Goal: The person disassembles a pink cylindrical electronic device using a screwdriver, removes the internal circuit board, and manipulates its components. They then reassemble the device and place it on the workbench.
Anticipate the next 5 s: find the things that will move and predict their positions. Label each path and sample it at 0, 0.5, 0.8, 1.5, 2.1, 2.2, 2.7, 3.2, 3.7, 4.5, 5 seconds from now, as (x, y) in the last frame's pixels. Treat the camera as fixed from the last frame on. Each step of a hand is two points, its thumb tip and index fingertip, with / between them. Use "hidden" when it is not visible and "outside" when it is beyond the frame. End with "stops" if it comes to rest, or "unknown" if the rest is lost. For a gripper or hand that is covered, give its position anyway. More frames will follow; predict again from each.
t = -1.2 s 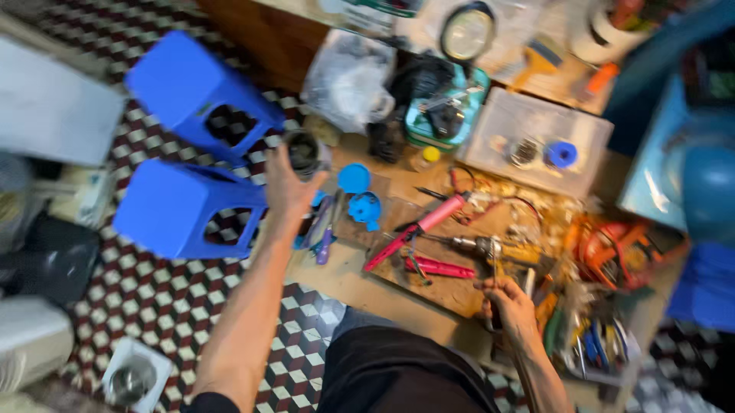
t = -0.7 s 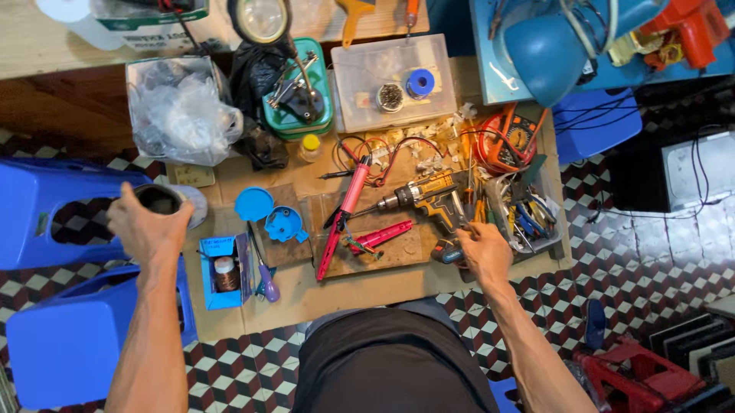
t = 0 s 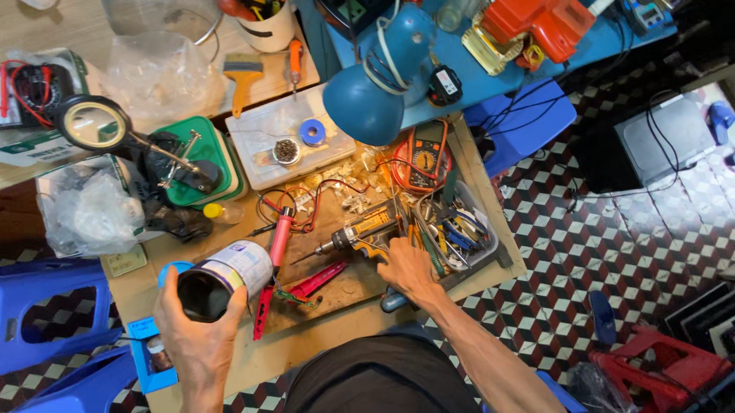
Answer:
open metal tin can: (225, 279) (367, 247) (371, 249) (370, 254) stops
yellow and black cordless drill: (373, 237) (532, 256) (524, 246) (500, 253) (548, 301) (554, 317) (537, 290) (507, 252) stops
thin metal screwdriver: (374, 248) (538, 271) (529, 258) (491, 271) (544, 320) (548, 337) (533, 304) (503, 266) (489, 303) (491, 274) (460, 321)
left hand: (242, 293)/(171, 270) (377, 267)/(347, 219) (384, 269)/(358, 224) (387, 273)/(360, 232) (444, 299)/(443, 280) (441, 292)/(442, 277) (445, 299)/(452, 278) (442, 311)/(448, 285) (367, 311)/(367, 298) (402, 301)/(403, 298) (451, 270)/(441, 270)
right hand: (380, 262)/(394, 249) (509, 273)/(526, 283) (499, 259)/(516, 269) (472, 272)/(486, 274) (510, 317)/(517, 318) (512, 334)/(517, 336) (503, 305)/(510, 308) (484, 268)/(492, 271) (477, 316)/(473, 309) (476, 282)/(472, 286) (447, 330)/(439, 332)

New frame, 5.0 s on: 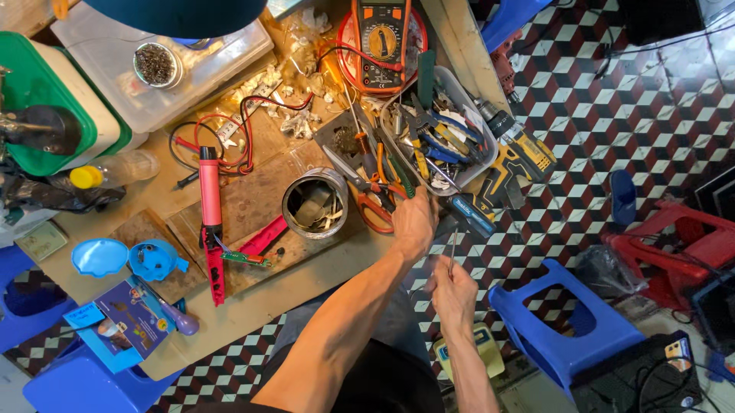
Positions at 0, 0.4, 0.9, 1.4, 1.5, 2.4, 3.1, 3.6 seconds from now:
open metal tin can: (315, 203) (315, 203) (315, 203) (315, 203) (315, 203) (281, 191) (286, 185) (286, 185)
thin metal screwdriver: (452, 249) (449, 274) (451, 279) (429, 228) (424, 222) (318, 169) (334, 160) (382, 216)
left hand: (438, 192)/(425, 193) (436, 194)/(422, 191) (439, 190)/(428, 190) (270, 129)/(271, 133) (256, 122)/(259, 124) (260, 238)/(257, 223) (148, 265)/(120, 280) (159, 257)/(156, 253)
right hand: (437, 262)/(429, 263) (433, 285)/(425, 282) (437, 294)/(430, 292) (420, 247)/(413, 244) (415, 238)/(409, 235) (306, 180)/(309, 160) (327, 179)/(336, 163) (375, 234)/(387, 219)

